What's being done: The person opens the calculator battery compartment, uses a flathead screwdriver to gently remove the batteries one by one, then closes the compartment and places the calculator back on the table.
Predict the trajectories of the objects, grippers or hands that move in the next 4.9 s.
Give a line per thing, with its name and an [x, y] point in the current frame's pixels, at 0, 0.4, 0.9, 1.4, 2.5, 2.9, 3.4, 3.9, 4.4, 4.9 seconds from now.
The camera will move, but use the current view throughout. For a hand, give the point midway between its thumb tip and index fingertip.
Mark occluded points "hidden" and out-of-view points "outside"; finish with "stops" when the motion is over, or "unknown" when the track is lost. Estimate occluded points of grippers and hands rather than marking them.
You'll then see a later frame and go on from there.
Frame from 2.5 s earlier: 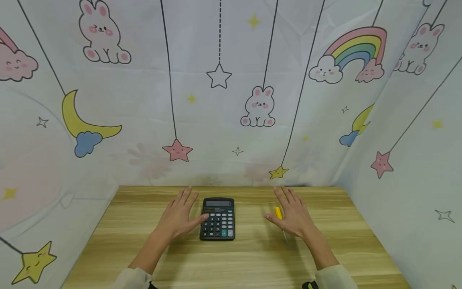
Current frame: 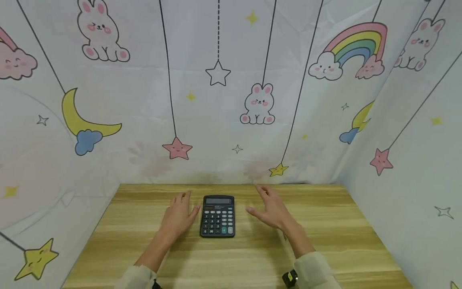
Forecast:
left hand: [192, 196] [192, 197] [192, 198] [194, 201] [200, 205] [200, 205] [201, 206] [202, 205] [202, 202] [207, 199]
right hand: [247, 195] [242, 199] [237, 202] [231, 203] [228, 205] [227, 206] [226, 208] [225, 207] [226, 204] [231, 199]

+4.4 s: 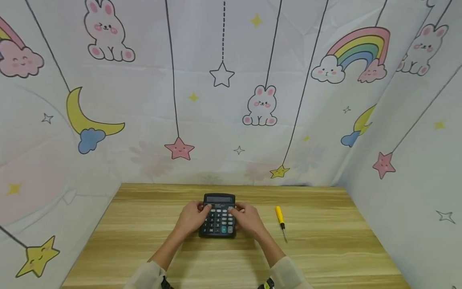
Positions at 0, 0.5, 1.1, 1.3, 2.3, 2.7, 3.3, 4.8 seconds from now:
black desktop calculator: [219, 215] [221, 212] [226, 210] [228, 209] [232, 206] [234, 205] [235, 204] [236, 198]
left hand: [203, 203] [208, 200] [212, 196] [214, 196] [216, 193] [216, 193] [217, 191] [217, 187]
right hand: [227, 204] [232, 200] [238, 199] [240, 198] [244, 197] [245, 196] [246, 195] [251, 191]

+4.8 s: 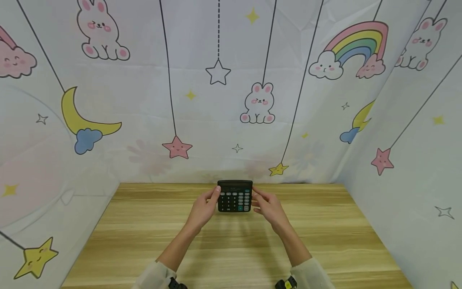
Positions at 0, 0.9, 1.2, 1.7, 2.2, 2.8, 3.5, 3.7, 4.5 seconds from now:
left hand: [215, 186] [213, 188] [213, 188] [212, 187] [212, 188] [214, 191] [216, 195] [216, 196] [218, 200]
right hand: [249, 189] [249, 189] [249, 190] [248, 190] [249, 191] [249, 192] [249, 193] [248, 195] [245, 200]

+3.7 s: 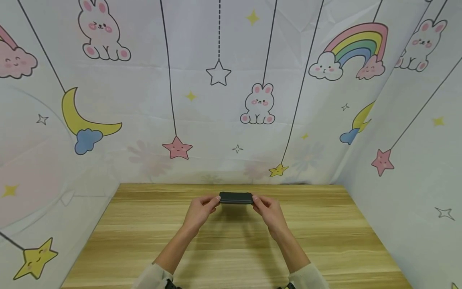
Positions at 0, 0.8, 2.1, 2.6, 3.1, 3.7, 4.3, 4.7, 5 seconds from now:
black desktop calculator: [236, 198] [235, 205] [234, 212] [233, 215] [231, 219] stops
small black battery cover: hidden hidden [234, 211] [233, 216] [231, 220] stops
left hand: [217, 196] [218, 201] [218, 209] [216, 211] [216, 215] stops
right hand: [248, 195] [245, 201] [244, 209] [243, 214] [242, 218] stops

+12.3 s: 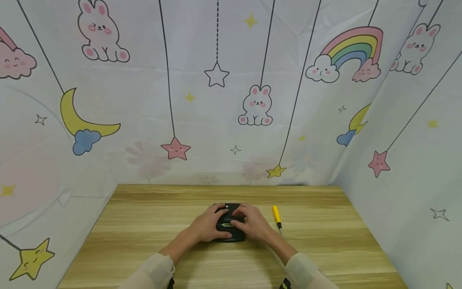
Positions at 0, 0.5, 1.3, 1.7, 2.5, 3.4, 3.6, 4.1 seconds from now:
small black battery cover: [233, 218] [237, 216] [243, 213] [245, 212] [248, 211] stops
right hand: [228, 218] [231, 215] [236, 212] [237, 211] [241, 211] [243, 211] stops

